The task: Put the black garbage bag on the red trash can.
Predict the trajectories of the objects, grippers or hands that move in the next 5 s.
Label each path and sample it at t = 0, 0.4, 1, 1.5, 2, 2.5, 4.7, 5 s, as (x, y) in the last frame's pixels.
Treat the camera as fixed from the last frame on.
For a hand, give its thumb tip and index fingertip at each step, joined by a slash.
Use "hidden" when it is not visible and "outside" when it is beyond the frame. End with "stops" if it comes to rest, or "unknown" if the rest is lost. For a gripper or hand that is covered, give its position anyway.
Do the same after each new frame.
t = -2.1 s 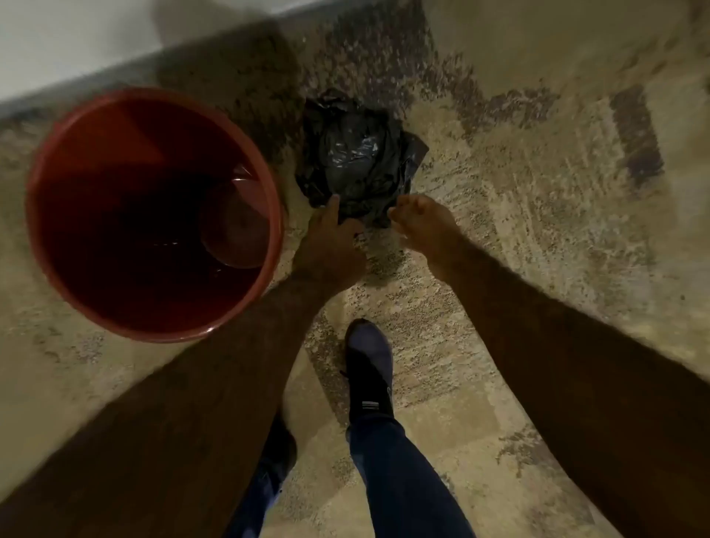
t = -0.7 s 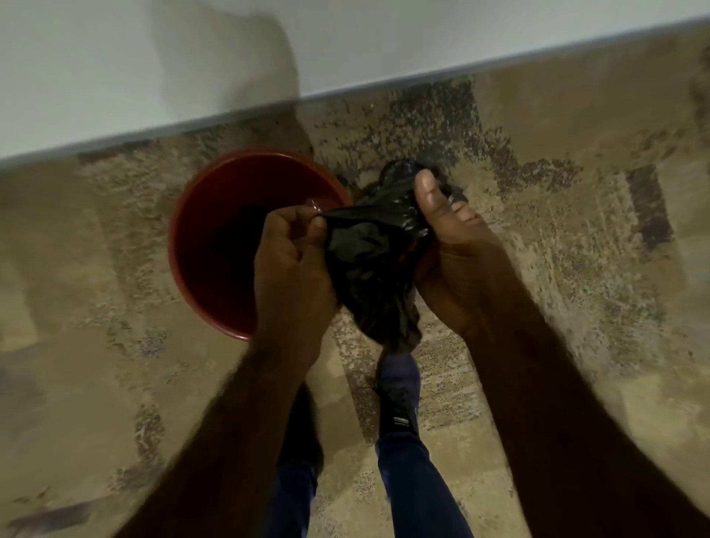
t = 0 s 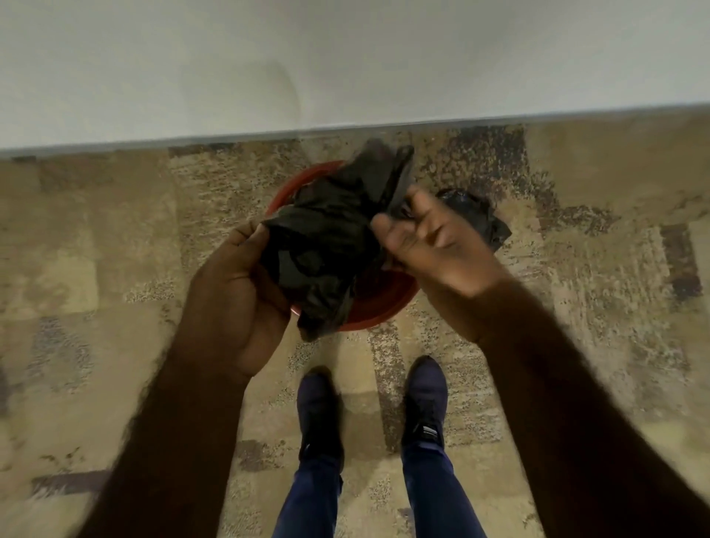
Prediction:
black garbage bag: (331, 233) (306, 277) (336, 208) (348, 236) (339, 253) (315, 289) hidden (335, 220)
left hand: (266, 232)/(297, 220) (260, 237)/(272, 238) (238, 167)/(226, 168) (296, 231)/(303, 235) (244, 277)/(244, 287) (271, 307)/(219, 274) unknown
right hand: (372, 228)/(363, 187) (339, 242)/(348, 268) (385, 159)/(374, 114) (367, 220)/(375, 173) (428, 238)/(467, 196) (383, 264)/(347, 222) unknown

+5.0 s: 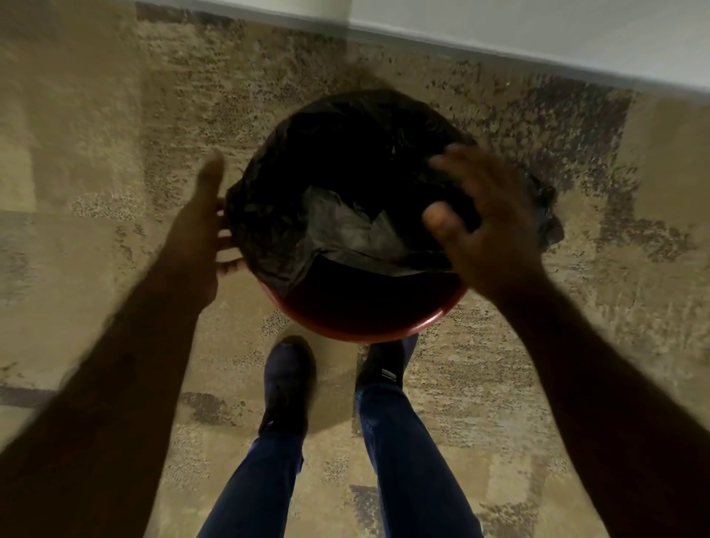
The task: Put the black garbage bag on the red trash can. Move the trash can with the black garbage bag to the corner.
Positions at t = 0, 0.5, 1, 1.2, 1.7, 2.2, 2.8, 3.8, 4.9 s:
black garbage bag: (355, 186) (354, 207) (354, 219) (360, 214) (367, 214) (362, 213) (337, 219) outside outside
red trash can: (364, 225) (364, 225) (364, 225) (364, 225) (364, 225) (364, 225) (342, 221) outside outside
left hand: (216, 159)/(251, 201) (221, 240)/(237, 229) (239, 268)/(260, 264) (252, 259)/(272, 257) (265, 277)/(273, 272) (229, 212)/(235, 217) (212, 229)/(226, 236) outside outside
right hand: (423, 201)/(435, 162) (416, 324)/(406, 287) (422, 355)/(420, 348) (431, 345)/(432, 337) (434, 335)/(430, 308) (470, 207)/(486, 194) (436, 241)/(439, 239) outside outside

